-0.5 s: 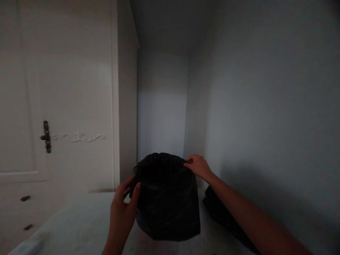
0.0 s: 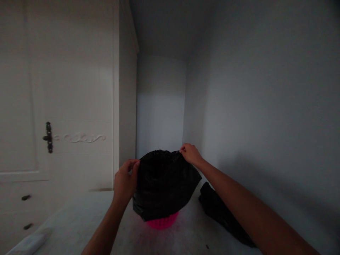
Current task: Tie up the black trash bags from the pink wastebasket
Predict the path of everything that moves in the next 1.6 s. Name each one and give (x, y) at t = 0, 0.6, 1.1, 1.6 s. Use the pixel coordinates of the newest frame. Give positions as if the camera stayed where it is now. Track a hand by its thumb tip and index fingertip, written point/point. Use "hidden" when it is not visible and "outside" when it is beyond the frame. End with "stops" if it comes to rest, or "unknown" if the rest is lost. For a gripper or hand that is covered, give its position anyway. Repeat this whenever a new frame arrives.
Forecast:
large black trash bag: (164, 185) (163, 178) (158, 168) (159, 172)
left hand: (138, 162)/(140, 163) (161, 202)/(168, 192) (160, 179)/(164, 180) (144, 177)/(143, 169)
right hand: (181, 151)/(179, 152) (174, 147)/(175, 145) (171, 194)/(162, 165) (185, 164)/(182, 163)

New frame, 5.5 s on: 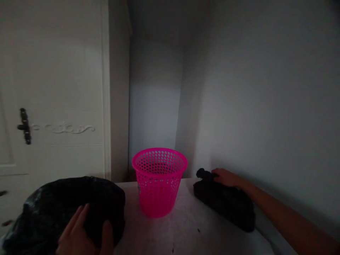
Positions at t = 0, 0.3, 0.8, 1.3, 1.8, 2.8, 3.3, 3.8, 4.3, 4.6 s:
large black trash bag: (68, 211) (57, 212) stops
small black trash bag with handles: (225, 200) (217, 154) (160, 148) (160, 164) (164, 166) (165, 168) stops
left hand: (106, 219)/(87, 203) (141, 179)/(142, 168) (152, 174)/(156, 170) (153, 152)/(157, 144) (159, 155)/(162, 152) (158, 150)/(161, 150) (158, 154)/(164, 155) (161, 155)/(164, 155) (154, 156)/(159, 150) (157, 152)/(162, 150)
right hand: (215, 179)/(211, 178) (209, 131)/(206, 131) (169, 130)/(167, 130) (156, 155)/(156, 140) (167, 162)/(161, 153) (167, 159)/(165, 156) (177, 156)/(171, 157) (170, 157)/(171, 157) (181, 153)/(183, 156) (170, 159)/(165, 151)

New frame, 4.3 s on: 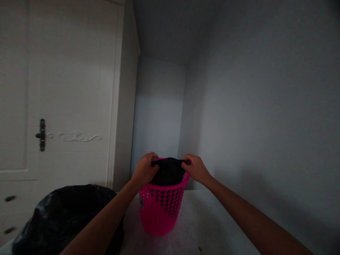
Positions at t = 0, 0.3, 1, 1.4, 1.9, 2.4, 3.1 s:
small black trash bag with handles: (167, 176) (166, 179) (162, 177) (161, 181) (160, 185) (163, 185) (163, 182)
left hand: (155, 166)/(161, 161) (159, 162)/(163, 161) (149, 155)/(150, 159) (137, 157)/(137, 162) (127, 180)/(127, 179) (136, 174)/(132, 159) (140, 169)/(138, 169)
right hand: (182, 164)/(184, 167) (170, 171)/(166, 162) (184, 163)/(183, 162) (201, 167)/(195, 169) (217, 217)/(188, 190) (207, 169)/(190, 186) (199, 193)/(187, 174)

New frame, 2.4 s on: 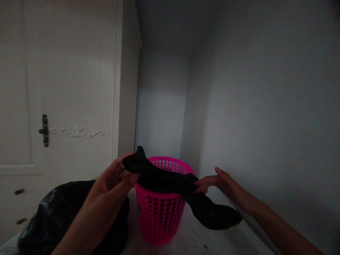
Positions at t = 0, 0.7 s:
left hand: (139, 173)/(135, 156) (143, 166)/(141, 167)
right hand: (215, 167)/(195, 184) (204, 191)/(192, 172)

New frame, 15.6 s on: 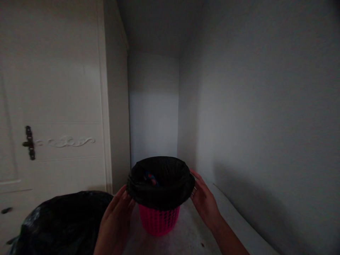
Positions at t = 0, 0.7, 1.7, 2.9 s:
small black trash bag with handles: (161, 183) (160, 181) (158, 165) (150, 170)
left hand: (128, 194)/(128, 186) (135, 184)/(135, 175) (143, 150)/(137, 145) (142, 139)/(142, 138)
right hand: (197, 179)/(190, 171) (189, 176)/(186, 185) (174, 144)/(173, 142) (157, 167)/(152, 148)

